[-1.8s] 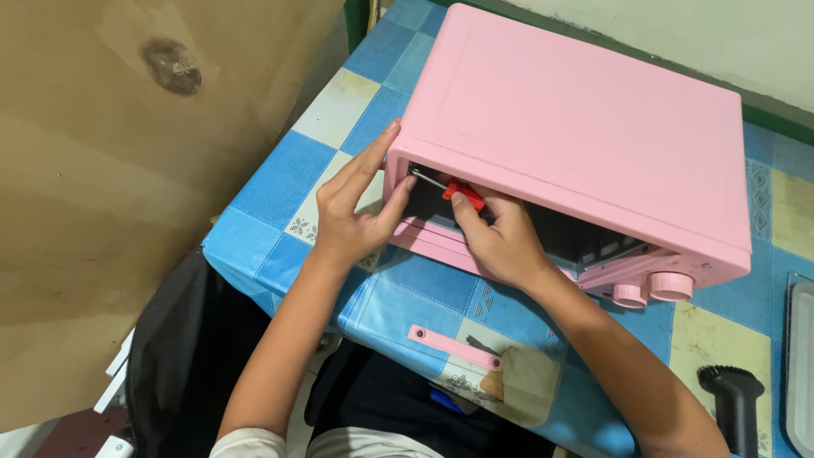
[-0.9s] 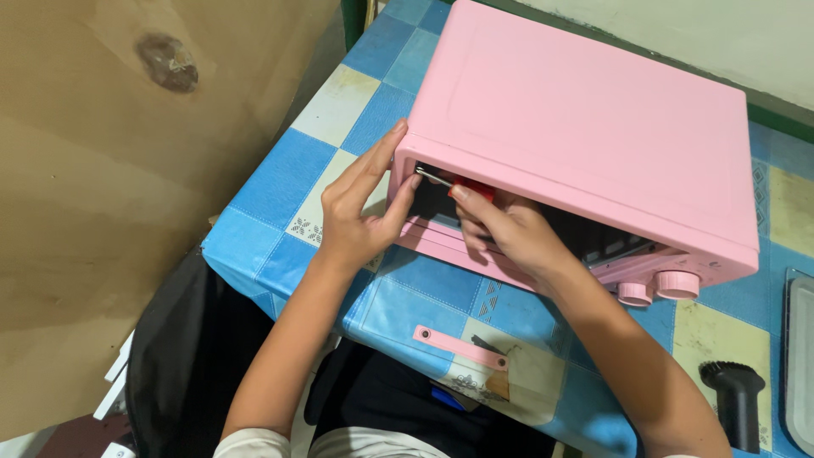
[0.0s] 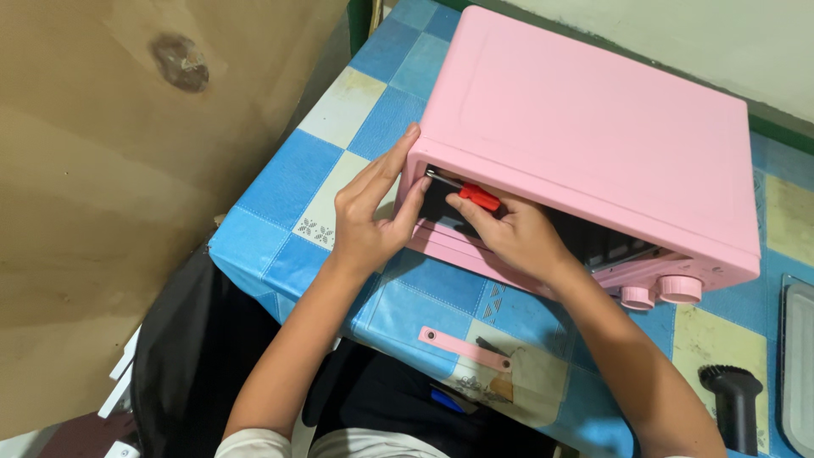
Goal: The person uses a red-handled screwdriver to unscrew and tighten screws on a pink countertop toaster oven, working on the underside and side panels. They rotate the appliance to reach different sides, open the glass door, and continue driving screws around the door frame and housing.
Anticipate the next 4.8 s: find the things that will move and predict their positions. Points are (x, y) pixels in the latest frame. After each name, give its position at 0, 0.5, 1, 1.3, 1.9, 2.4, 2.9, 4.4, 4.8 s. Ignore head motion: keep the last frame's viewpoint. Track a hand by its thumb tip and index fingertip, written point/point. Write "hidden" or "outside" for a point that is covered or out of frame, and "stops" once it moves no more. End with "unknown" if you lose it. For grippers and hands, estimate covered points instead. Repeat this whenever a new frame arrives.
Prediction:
left hand: (424, 180)/(415, 129) (422, 180)/(412, 128) (420, 178)/(410, 126) (420, 177)/(413, 127) (419, 178)/(411, 128) (417, 179)/(409, 129) (415, 179)/(409, 129) (417, 180)/(411, 126) (411, 178)/(397, 158)
right hand: (455, 205)/(450, 174) (457, 202)/(451, 207) (458, 206)/(457, 182) (455, 199)/(449, 168) (458, 191)/(467, 215) (454, 201)/(447, 203) (449, 204)/(446, 175) (447, 205)/(446, 172) (445, 205)/(452, 174)

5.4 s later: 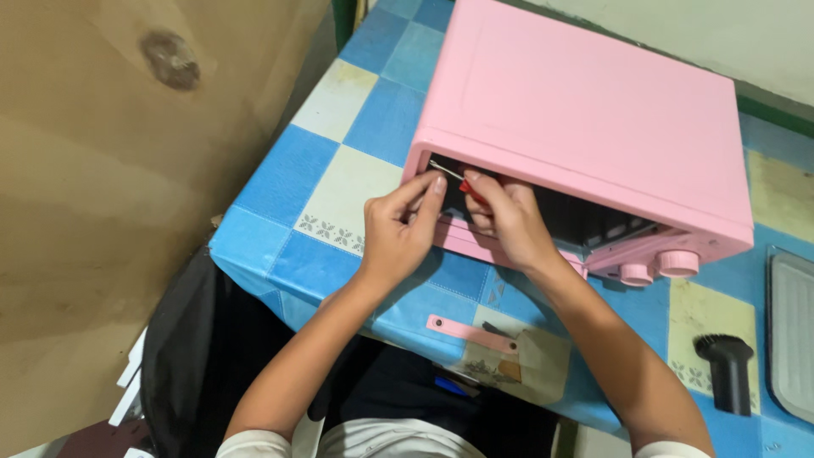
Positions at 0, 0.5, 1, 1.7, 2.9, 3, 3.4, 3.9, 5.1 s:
red-handled screwdriver: (467, 187) (477, 178) (470, 177) (462, 179) (459, 173) (462, 173) (452, 180) (457, 183) (450, 189)
left hand: (440, 184)/(442, 179) (442, 177)/(455, 203) (441, 174)/(460, 200) (435, 167)/(455, 194) (425, 162)/(444, 192) (425, 164)/(445, 190) (426, 166)/(451, 175) (425, 163)/(430, 208) (424, 181)/(438, 205)
right hand: (476, 176)/(480, 202) (477, 179)/(467, 186) (458, 187)/(454, 172) (457, 187)/(453, 157) (474, 180)/(461, 190) (468, 189)/(458, 182) (472, 205)/(462, 170) (478, 184)/(458, 200) (453, 195)/(463, 167)

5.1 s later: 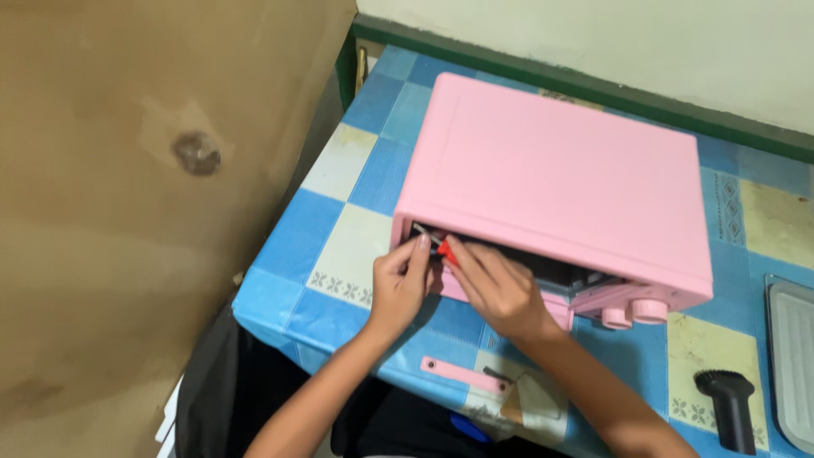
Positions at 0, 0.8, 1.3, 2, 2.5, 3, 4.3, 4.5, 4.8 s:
left hand: (424, 242)/(439, 262) (431, 233)/(444, 235) (438, 223)/(453, 224) (433, 224)/(449, 228) (429, 224)/(446, 225) stops
right hand: (449, 259)/(454, 237) (468, 250)/(454, 233) (463, 257)/(451, 235) (459, 249)/(443, 257) (463, 258)/(460, 230) (464, 247)/(431, 265) (451, 270)/(448, 242) (456, 264)/(457, 232) (455, 262)/(450, 248)

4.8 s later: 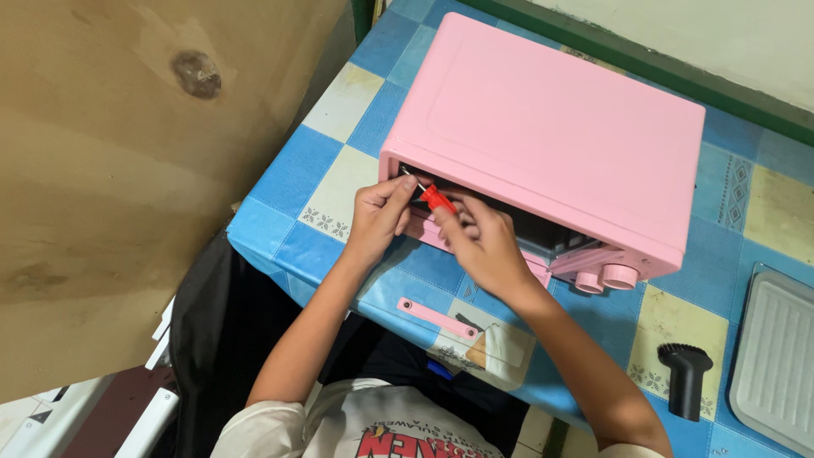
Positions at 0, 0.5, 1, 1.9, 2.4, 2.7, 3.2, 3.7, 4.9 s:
right hand: (439, 212)/(439, 200) (441, 208)/(421, 207) (439, 216)/(448, 186) (439, 216)/(454, 194) (453, 201)/(428, 226) (438, 216)/(432, 216) (434, 219)/(444, 197) (446, 203)/(424, 218) (448, 205)/(428, 209)

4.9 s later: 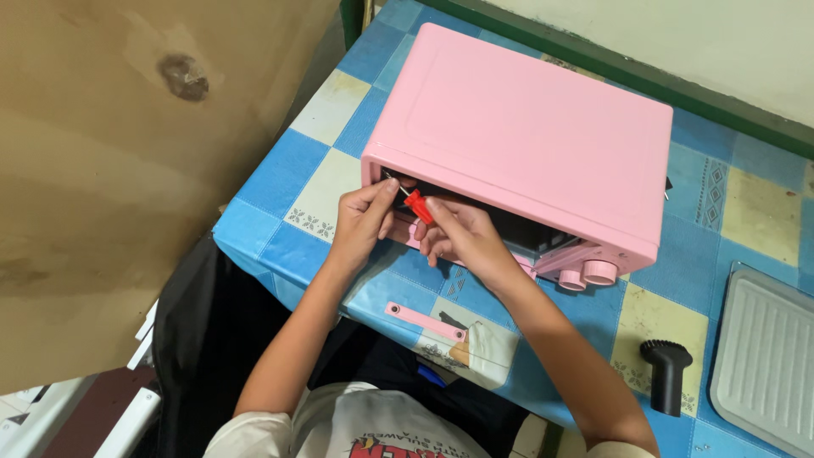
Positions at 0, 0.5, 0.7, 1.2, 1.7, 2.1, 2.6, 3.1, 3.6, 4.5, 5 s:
red-handled screwdriver: (416, 204) (421, 199) (422, 199) (426, 200) (432, 226) (498, 301) (602, 439) outside outside outside (608, 442)
small silver screw: (388, 176) (389, 176) (388, 175) (392, 175) (406, 205) (477, 272) (618, 423) outside outside hidden hidden
left hand: (395, 177)/(417, 182) (385, 174)/(395, 205) (382, 171)/(391, 202) (385, 173)/(393, 194) (402, 211)/(416, 195) (478, 281)/(481, 268) (605, 425)/(624, 416) outside outside outside outside/(612, 439)
right hand: (431, 205)/(413, 210) (421, 217)/(429, 196) (419, 214)/(429, 187) (424, 215)/(434, 188) (428, 237)/(425, 210) (486, 310)/(491, 284) (589, 443)/(602, 420) outside outside outside (598, 436)/(613, 423)

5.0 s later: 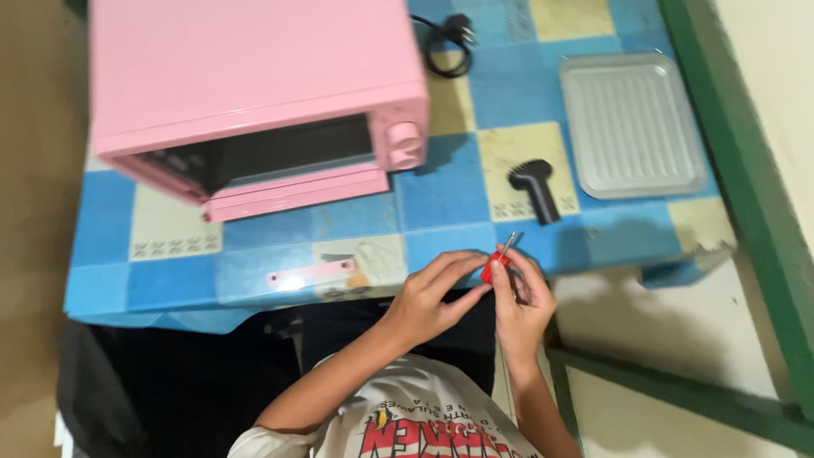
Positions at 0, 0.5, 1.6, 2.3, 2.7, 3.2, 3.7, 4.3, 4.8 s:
red-handled screwdriver: (495, 263) (374, 214) (316, 137) (321, 134) (323, 135) (323, 130) (318, 134) stops
left hand: (484, 288)/(481, 258) (359, 233)/(359, 205) (291, 151)/(286, 124) (292, 157)/(286, 124) (295, 149)/(289, 128) (285, 137)/(289, 114) (297, 142)/(290, 121) (304, 150)/(296, 119) (312, 149)/(306, 119)
right hand: (495, 265)/(502, 247) (403, 209)/(398, 206) (350, 139)/(338, 144) (355, 137)/(342, 134) (356, 137)/(346, 136) (356, 133)/(346, 140) (356, 129)/(341, 137) stops

